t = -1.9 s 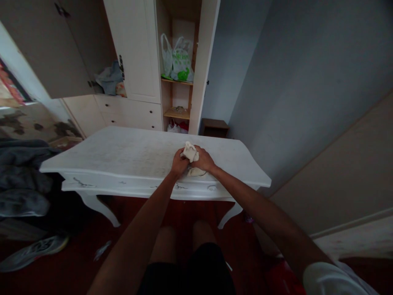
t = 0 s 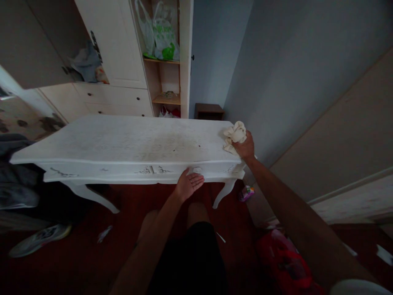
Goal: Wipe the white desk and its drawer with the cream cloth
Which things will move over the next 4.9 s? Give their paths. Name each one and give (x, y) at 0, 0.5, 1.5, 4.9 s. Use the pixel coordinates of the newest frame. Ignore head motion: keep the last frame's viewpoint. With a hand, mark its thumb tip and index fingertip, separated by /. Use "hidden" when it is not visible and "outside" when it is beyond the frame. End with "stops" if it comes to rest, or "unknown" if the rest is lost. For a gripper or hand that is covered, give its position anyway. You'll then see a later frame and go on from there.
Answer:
cream cloth: (235, 135) (235, 135) (236, 134) (178, 181)
white desk drawer: (198, 170) (199, 171) (195, 188) (201, 210)
left hand: (189, 170)/(198, 173) (197, 169)/(201, 170) (201, 207)/(207, 213) (208, 248)/(212, 252)
right hand: (232, 141)/(240, 131) (232, 141)/(240, 131) (232, 140)/(241, 131) (179, 172)/(189, 165)

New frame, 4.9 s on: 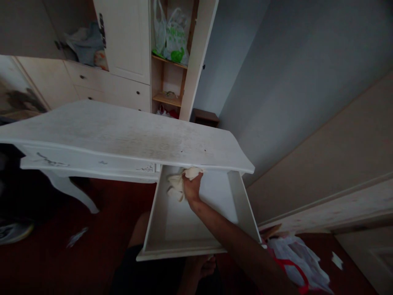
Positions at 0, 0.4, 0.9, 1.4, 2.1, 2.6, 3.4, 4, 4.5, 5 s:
cream cloth: (181, 182) (168, 178) (166, 191) (160, 233) (194, 242) (234, 234) (222, 203) (213, 179) (215, 183) (213, 180)
white desk drawer: (201, 212) (202, 211) (204, 209) (203, 207) (203, 209) (191, 210) (191, 214) (189, 215) (193, 214) (193, 211)
right hand: (184, 173)/(193, 167) (164, 182)/(169, 169) (166, 199)/(163, 179) (170, 241)/(148, 230) (203, 240)/(186, 248) (243, 239)/(231, 242) (231, 212)/(228, 215) (220, 182)/(217, 185) (216, 200)/(215, 181) (211, 184)/(215, 174)

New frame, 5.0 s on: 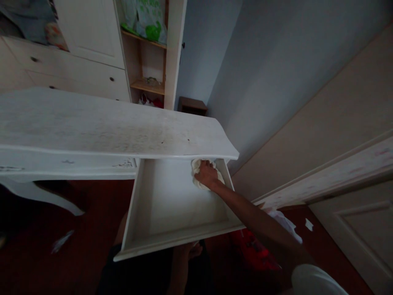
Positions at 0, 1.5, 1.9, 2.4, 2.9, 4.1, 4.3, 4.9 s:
cream cloth: (199, 170) (161, 222) (162, 228) (167, 222) (196, 216) (209, 193) (204, 174) (195, 170)
white desk drawer: (179, 203) (188, 197) (188, 197) (190, 198) (191, 197) (181, 204) stops
left hand: (195, 237)/(194, 241) (195, 239)/(198, 241) (196, 240)/(198, 242) (195, 241)/(196, 243) (195, 241)/(194, 242) (196, 241)/(193, 249) (196, 241)/(192, 248) (197, 239)/(192, 241)
right hand: (196, 174)/(201, 164) (148, 220)/(141, 217) (147, 235)/(134, 242) (151, 234)/(142, 244) (188, 226)/(180, 234) (212, 194)/(202, 186) (206, 175)/(201, 168) (199, 170)/(191, 163)

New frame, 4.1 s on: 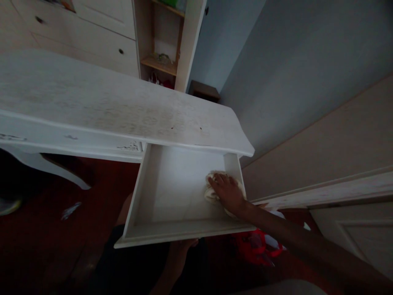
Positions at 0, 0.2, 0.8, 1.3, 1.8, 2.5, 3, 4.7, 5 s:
cream cloth: (216, 188) (213, 167) (203, 161) (170, 159) (156, 161) (165, 194) (210, 196) (177, 231) (209, 220)
left hand: (198, 234)/(193, 240) (198, 234)/(192, 240) (198, 231)/(193, 232) (193, 227)/(194, 226) unknown
right hand: (219, 190)/(209, 179) (215, 169)/(210, 160) (207, 163)/(200, 154) (174, 160)/(167, 149) (157, 162)/(151, 155) (153, 222)/(145, 225) (202, 219)/(193, 219) (185, 237)/(172, 241) (223, 233)/(208, 229)

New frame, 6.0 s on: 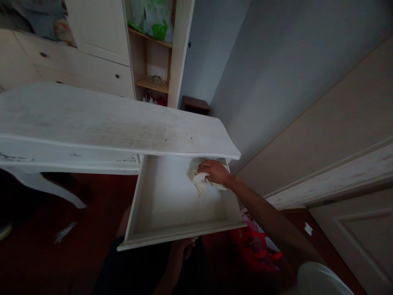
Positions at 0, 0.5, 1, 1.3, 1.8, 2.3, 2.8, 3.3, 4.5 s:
cream cloth: (202, 179) (211, 138) (196, 136) (197, 136) (205, 136) stops
white desk drawer: (182, 198) (186, 198) (188, 196) (186, 197) (184, 196) (185, 196) (189, 195) (191, 192) (188, 164)
left hand: (192, 235)/(193, 246) (193, 233)/(196, 244) (194, 235)/(195, 242) (193, 235)/(196, 238) (192, 235)/(193, 238) (189, 236)/(191, 237) (191, 237)/(193, 236) (194, 232)/(197, 233) (184, 164)/(184, 164)
right hand: (206, 175)/(197, 173) (215, 129)/(209, 119) (200, 142)/(193, 132) (200, 152)/(203, 124) (216, 147)/(215, 129) (216, 149)/(223, 132) stops

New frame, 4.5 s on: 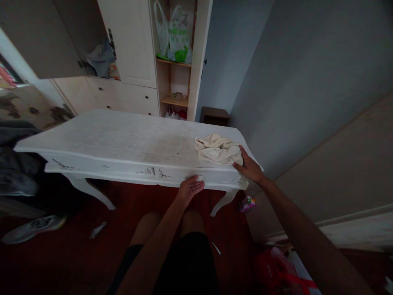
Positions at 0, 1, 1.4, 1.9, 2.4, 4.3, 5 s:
cream cloth: (218, 150) (218, 150) (225, 149) (216, 149) (175, 147) (185, 183) (180, 144)
left hand: (196, 178)/(197, 178) (204, 156)/(202, 151) (234, 153)/(220, 128) (210, 151)/(212, 139) (168, 153)/(168, 139) (185, 183)/(183, 180) (175, 146)/(172, 138)
right hand: (232, 163)/(240, 145) (240, 158)/(247, 143) (257, 148)/(254, 155) (256, 149)/(259, 160) (254, 151)/(254, 157) (249, 152)/(247, 160) (245, 154)/(245, 162)

